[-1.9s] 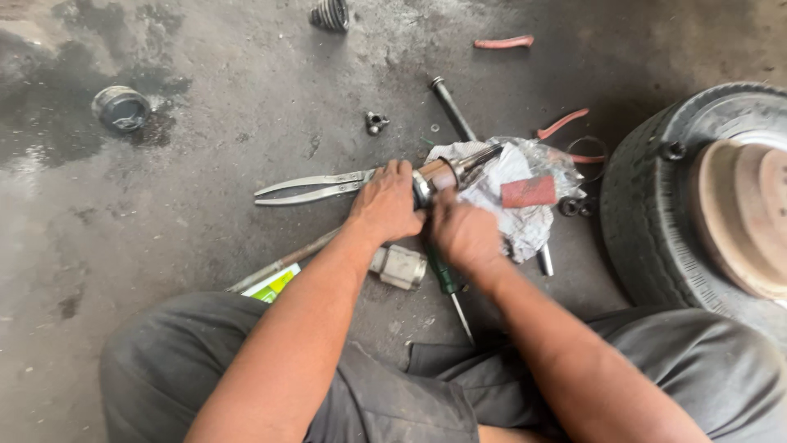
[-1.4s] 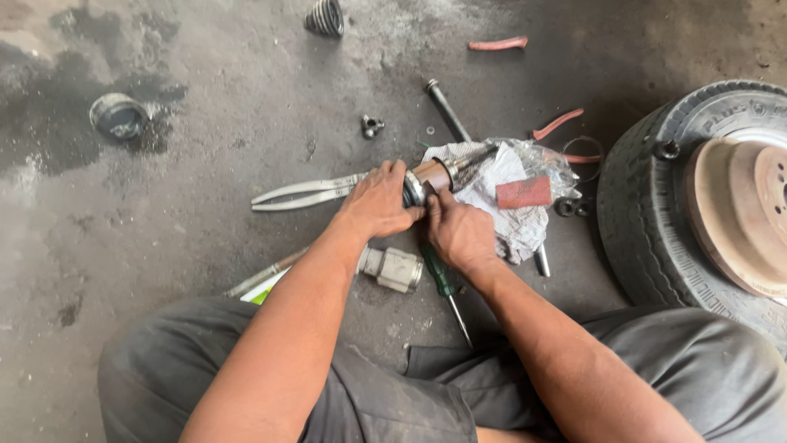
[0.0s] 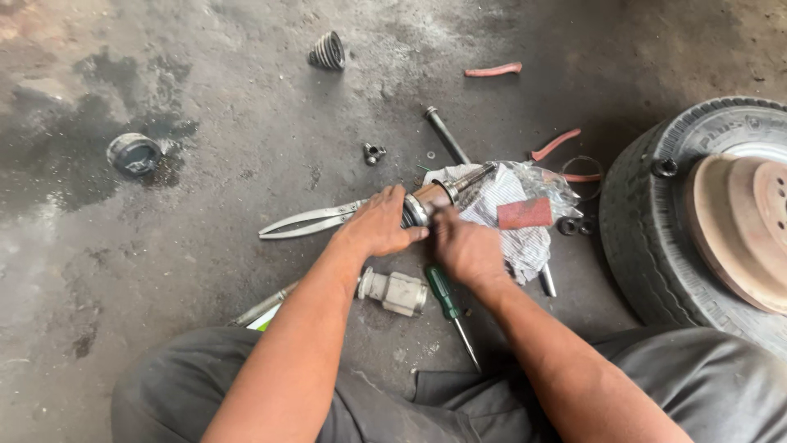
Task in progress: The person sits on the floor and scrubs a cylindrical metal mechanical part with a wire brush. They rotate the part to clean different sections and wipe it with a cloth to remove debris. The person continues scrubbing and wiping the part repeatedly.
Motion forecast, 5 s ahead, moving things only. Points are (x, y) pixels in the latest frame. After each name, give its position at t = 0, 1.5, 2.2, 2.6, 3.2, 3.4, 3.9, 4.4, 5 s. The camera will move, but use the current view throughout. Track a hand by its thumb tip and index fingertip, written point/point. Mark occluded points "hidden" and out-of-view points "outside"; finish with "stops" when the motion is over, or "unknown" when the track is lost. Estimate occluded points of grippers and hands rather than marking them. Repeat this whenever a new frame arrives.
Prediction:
axle shaft with rusty cylindrical joint: (428, 201) (429, 205) (437, 225) (441, 214) (431, 209) stops
small flat metal scraper blade: (435, 210) (451, 210) (464, 215) (473, 219) (482, 178) (445, 209) (438, 215) (457, 204) (452, 210)
left hand: (422, 236)/(397, 196) (428, 236)/(399, 196) (428, 263)/(398, 212) (436, 267)/(415, 201) (428, 248)/(407, 199) (425, 250)/(408, 205) stops
right hand: (439, 218)/(445, 213) (456, 220)/(458, 223) (469, 252)/(454, 259) (479, 239)/(484, 237) (488, 187)/(487, 200) (451, 214)/(456, 214) (444, 230)/(453, 229) (457, 215)/(462, 216) (449, 221)/(456, 222)

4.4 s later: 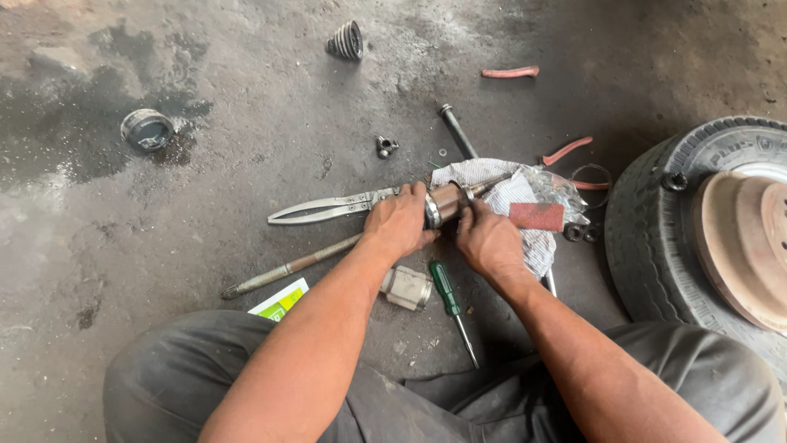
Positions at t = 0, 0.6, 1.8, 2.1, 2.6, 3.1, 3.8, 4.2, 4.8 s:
small flat metal scraper blade: (467, 197) (462, 202) (448, 205) (454, 201) (462, 195) (460, 193) (461, 195) (466, 195) hidden
left hand: (432, 239)/(414, 197) (430, 235)/(414, 196) (430, 234)/(415, 193) (432, 236)/(417, 196) (429, 238)/(413, 196) (429, 236)/(414, 194) (429, 239)/(412, 195) (439, 242)/(414, 188) (428, 222)/(420, 188)
right hand: (467, 207)/(471, 209) (459, 213)/(465, 214) (456, 216)/(459, 208) (457, 209)/(459, 213) (463, 203)/(469, 209) (461, 202)/(467, 210) (460, 206)/(467, 210) (466, 203)/(470, 212) (456, 222)/(462, 215)

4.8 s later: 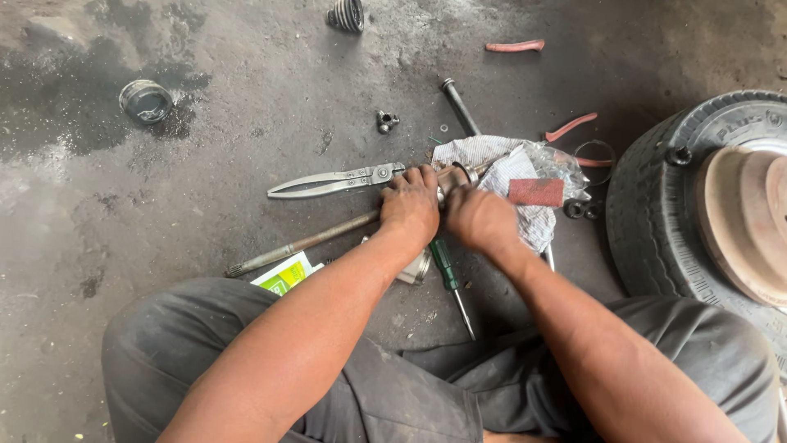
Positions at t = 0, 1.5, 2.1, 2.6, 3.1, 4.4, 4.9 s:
small flat metal scraper blade: hidden hidden (470, 174) (464, 172) (443, 185) (459, 171) (456, 177)
left hand: (427, 199)/(420, 165) (426, 211)/(423, 168) (436, 227)/(413, 169) (430, 220)/(419, 169) (424, 207)/(421, 166) (431, 217)/(418, 172) (427, 216)/(418, 173)
right hand: (455, 199)/(462, 193) (449, 195)/(461, 191) (475, 184)/(481, 192) (471, 178)/(476, 185) (448, 203)/(456, 192) (459, 176)/(471, 184) (465, 181)/(468, 198)

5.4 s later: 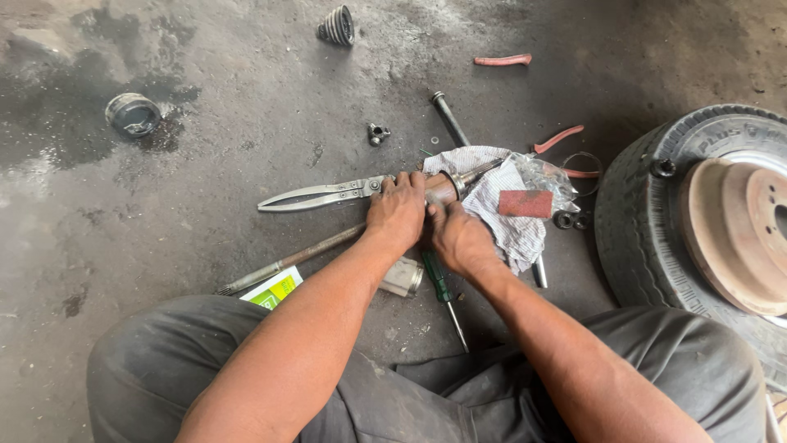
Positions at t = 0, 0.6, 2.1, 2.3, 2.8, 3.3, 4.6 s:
small flat metal scraper blade: (432, 203) (441, 187) (442, 191) (439, 199) (444, 191) (444, 192) (436, 206)
left hand: (416, 211)/(411, 180) (410, 210)/(409, 183) (426, 224)/(412, 186) (414, 207)/(412, 182) (413, 205)/(411, 184) (414, 208)/(412, 184) (425, 224)/(414, 180)
right hand: (436, 207)/(451, 214) (448, 191)/(460, 206) (451, 195)/(459, 209) (445, 200)/(452, 203) (452, 196)/(462, 209) (450, 214)/(454, 194) (444, 210)/(456, 204)

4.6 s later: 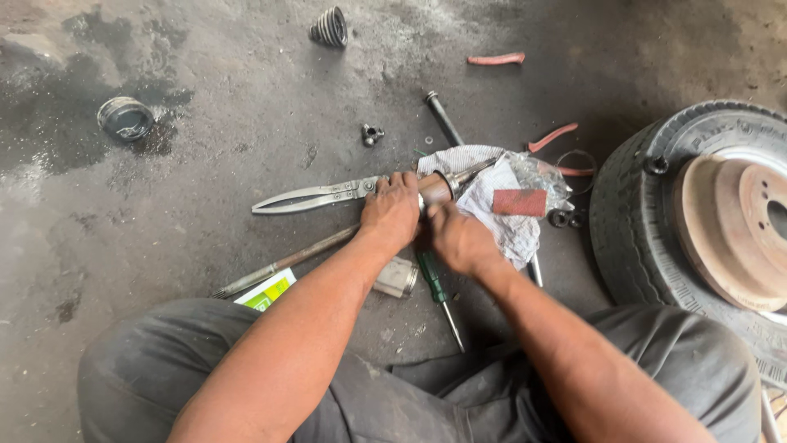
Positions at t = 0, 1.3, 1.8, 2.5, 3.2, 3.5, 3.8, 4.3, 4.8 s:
small flat metal scraper blade: (428, 207) (436, 190) (434, 190) (435, 193) (435, 191) (434, 196) (425, 209) stops
right hand: (436, 211)/(448, 205) (442, 190)/(451, 205) (438, 191)/(449, 206) (439, 214)/(441, 195) (436, 199)/(445, 211) (437, 198)/(441, 209) (428, 207)/(436, 212) stops

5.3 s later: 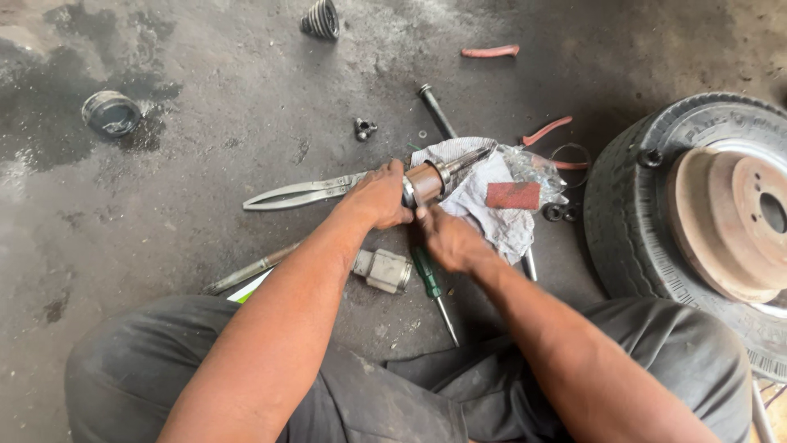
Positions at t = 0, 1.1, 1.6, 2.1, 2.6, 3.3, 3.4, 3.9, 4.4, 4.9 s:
axle shaft with rusty cylindrical joint: (422, 183) (426, 187) (428, 186) (425, 184) (426, 171) (401, 113) (411, 124) (419, 129) (455, 138) (435, 146)
small flat metal scraper blade: (418, 202) (434, 188) (439, 181) (438, 255) stops
white checked cloth rag: (483, 188) (483, 188) (483, 188) (479, 199) (537, 158) (493, 171) (483, 124) (474, 154) (424, 203) (532, 151)
red sandpaper piece with green backing: (513, 196) (513, 196) (513, 196) (540, 196) (578, 196) (552, 206) stops
left hand: (412, 221)/(394, 172) (414, 224)/(401, 183) (407, 200)/(405, 174) (418, 222)/(401, 174) (408, 207)/(403, 156) (396, 164)/(381, 99) (404, 177)/(394, 109) (407, 169)/(400, 113) (432, 181)/(435, 129) (418, 186)/(416, 153)
right hand: (425, 213)/(433, 200) (437, 189)/(444, 216) (441, 185)/(452, 217) (476, 190)/(502, 164) (568, 105)/(574, 109) (492, 150)/(495, 124) (494, 132)/(494, 90) (478, 154)/(472, 137) (447, 162)/(430, 156) (532, 134)/(529, 127)

